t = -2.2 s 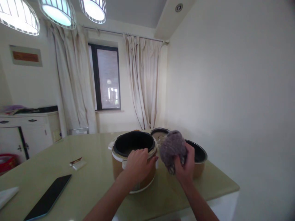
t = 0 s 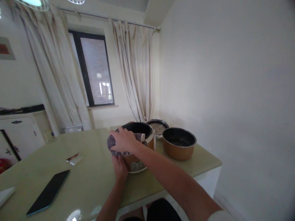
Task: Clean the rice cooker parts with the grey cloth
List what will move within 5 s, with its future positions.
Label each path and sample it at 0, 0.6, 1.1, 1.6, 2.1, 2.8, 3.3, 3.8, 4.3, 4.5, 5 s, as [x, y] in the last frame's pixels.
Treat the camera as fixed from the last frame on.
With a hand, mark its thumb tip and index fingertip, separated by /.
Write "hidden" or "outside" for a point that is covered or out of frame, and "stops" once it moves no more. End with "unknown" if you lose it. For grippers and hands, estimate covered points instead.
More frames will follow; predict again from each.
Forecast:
grey cloth: [115, 143] [139, 141] [141, 137] [136, 134] [131, 138] [135, 136] [135, 135] [136, 136] [139, 128] [146, 138] [131, 141]
left hand: [119, 155]/[117, 147] [121, 155]/[114, 147] [144, 140]/[136, 125] [134, 137]/[134, 134] [128, 140]/[131, 138] [135, 141]/[134, 135] [135, 141]/[133, 135] [133, 143]/[135, 133] [140, 129]/[136, 126] [147, 138]/[146, 137] [125, 143]/[133, 141]
right hand: [110, 150]/[111, 135] [136, 140]/[134, 136] [137, 123]/[132, 123] [146, 124]/[142, 128] [148, 126]/[144, 129] [149, 126]/[145, 131] [149, 126]/[145, 131] [148, 126]/[145, 131] [150, 126]/[149, 133] stops

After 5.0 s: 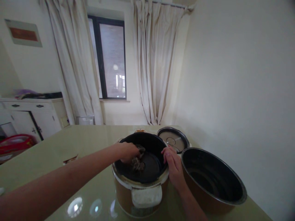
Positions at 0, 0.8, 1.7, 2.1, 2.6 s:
grey cloth: [137, 159] hidden hidden [155, 150] [138, 158]

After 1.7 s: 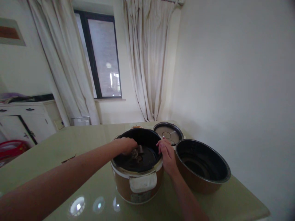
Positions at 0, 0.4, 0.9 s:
grey cloth: hidden [151, 144] [135, 153]

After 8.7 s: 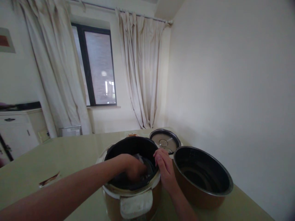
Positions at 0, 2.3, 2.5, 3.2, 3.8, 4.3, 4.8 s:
grey cloth: [142, 167] [128, 161] [126, 167] [147, 152] [132, 171] [144, 157] [126, 168]
left hand: [135, 183]/[138, 184] [127, 164]/[129, 155] [127, 177]/[126, 169] [145, 148]/[148, 147] [135, 178]/[136, 174] [145, 150]/[149, 147] [124, 173]/[126, 169]
right hand: [159, 154]/[157, 165] [162, 163]/[155, 152] [163, 163]/[154, 153] [164, 165]/[157, 153] [163, 165]/[156, 155] stops

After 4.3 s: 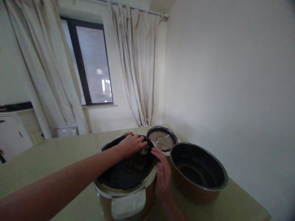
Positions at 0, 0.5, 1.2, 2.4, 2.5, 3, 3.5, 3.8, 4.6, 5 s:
grey cloth: [141, 156] [120, 168] [144, 146] [143, 155] [134, 156] [128, 173] [132, 162] [134, 157] [132, 166] [120, 169]
left hand: [141, 148]/[145, 146] [118, 173]/[121, 169] [142, 143]/[143, 139] [140, 152]/[145, 150] [134, 150]/[138, 150] [128, 183]/[127, 179] unknown
right hand: [160, 164]/[152, 153] [159, 164]/[151, 155] [160, 165]/[153, 154] [160, 166]/[153, 155] [160, 166]/[153, 155] [160, 166]/[153, 155] [161, 166]/[154, 156] [160, 166]/[153, 155] [159, 161]/[152, 156] [127, 181]/[117, 161]

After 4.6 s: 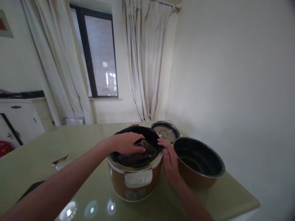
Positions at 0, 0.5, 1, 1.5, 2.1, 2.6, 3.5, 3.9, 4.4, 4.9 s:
grey cloth: [140, 151] [128, 154] [122, 139] [153, 150] [132, 168] [119, 152] [144, 172] [145, 180] [129, 174] [146, 175]
left hand: [143, 150]/[145, 140] [105, 154]/[104, 143] [106, 154]/[105, 143] [115, 171]/[102, 152] [108, 154]/[106, 141] [83, 151]/[103, 138] [103, 155]/[112, 143] [104, 157]/[112, 143] [105, 156]/[112, 143] [106, 156]/[113, 143]
right hand: [164, 149]/[158, 144] [134, 164]/[125, 147] [125, 140]/[122, 144] [152, 149]/[145, 142] [130, 176]/[121, 143] [105, 146]/[108, 135] [145, 179]/[134, 171] [144, 182]/[132, 169] [128, 180]/[119, 168] [145, 177]/[134, 166]

